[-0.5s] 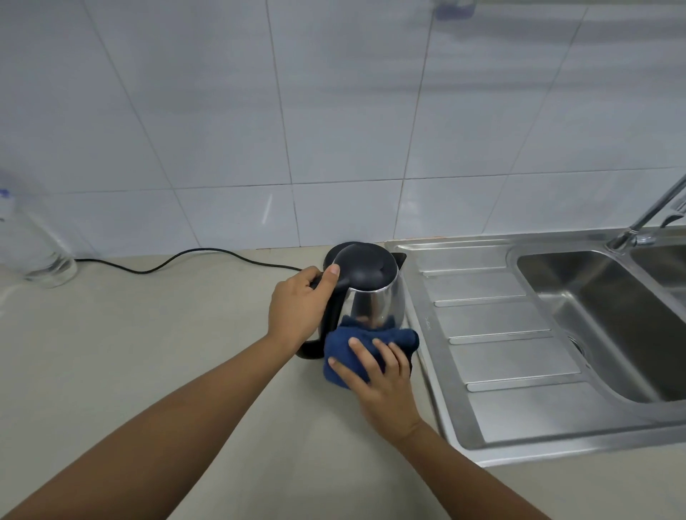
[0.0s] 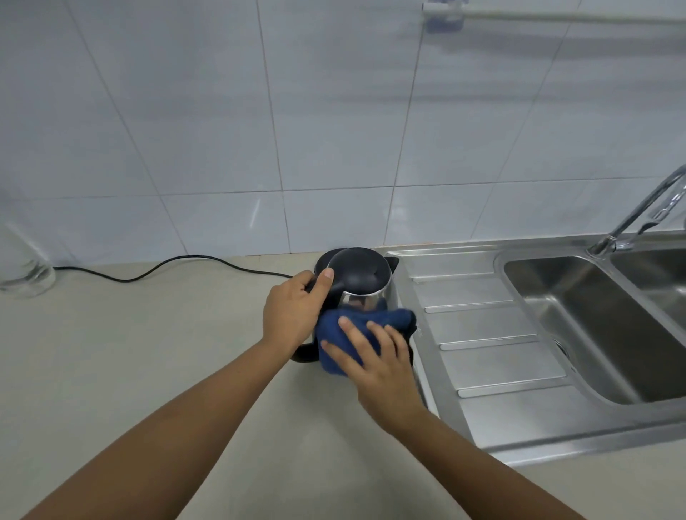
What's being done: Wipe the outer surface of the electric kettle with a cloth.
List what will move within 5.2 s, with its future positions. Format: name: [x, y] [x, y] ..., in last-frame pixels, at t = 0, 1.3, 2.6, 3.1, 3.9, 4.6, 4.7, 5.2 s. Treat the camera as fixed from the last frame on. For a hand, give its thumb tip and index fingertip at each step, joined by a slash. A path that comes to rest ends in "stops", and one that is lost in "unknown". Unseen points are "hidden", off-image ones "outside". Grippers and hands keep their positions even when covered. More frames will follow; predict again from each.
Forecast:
steel electric kettle with black lid and handle: [354, 303] [356, 311] [361, 314] [365, 311] [377, 323] stops
blue cloth: [362, 335] [388, 331] [397, 352] [414, 307] [420, 301] [422, 316] [425, 299] [419, 357]
left hand: [327, 268]/[314, 302] [331, 264]/[317, 296] [333, 260]/[317, 287] [333, 261]/[315, 285] [344, 256]/[344, 265] [356, 257]/[348, 266] [356, 260]/[370, 288] [355, 261]/[364, 296]
right hand: [365, 356]/[335, 333] [362, 328]/[416, 303] [408, 330]/[415, 323] [409, 265]/[388, 290] [398, 267]/[385, 284] [412, 284]/[403, 283] [413, 271]/[404, 267] [413, 352]/[423, 324]

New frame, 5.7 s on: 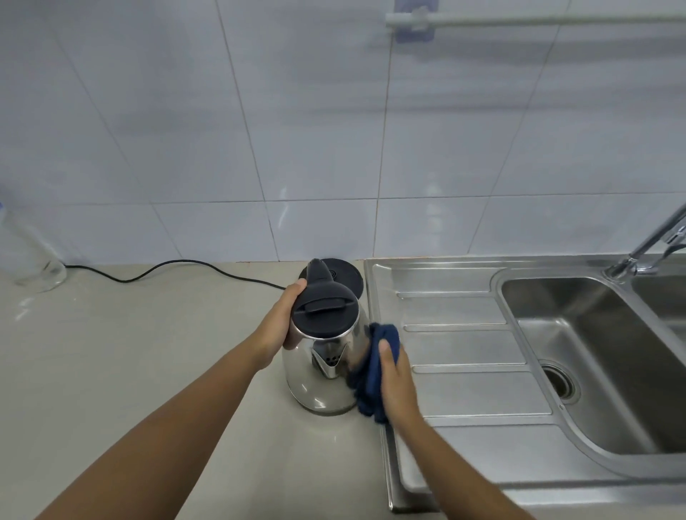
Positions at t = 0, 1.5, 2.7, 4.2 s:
steel electric kettle with black lid and handle: [325, 342] [320, 367] [321, 379] [326, 242]
blue cloth: [375, 370] [372, 374] [427, 408] [427, 408]
left hand: [298, 279]/[316, 321] [279, 307]/[308, 313] [280, 310]/[276, 304] [266, 194]/[280, 216]
right hand: [380, 339]/[374, 340] [377, 353]/[377, 348] [357, 396]/[371, 365] [366, 230]/[349, 239]

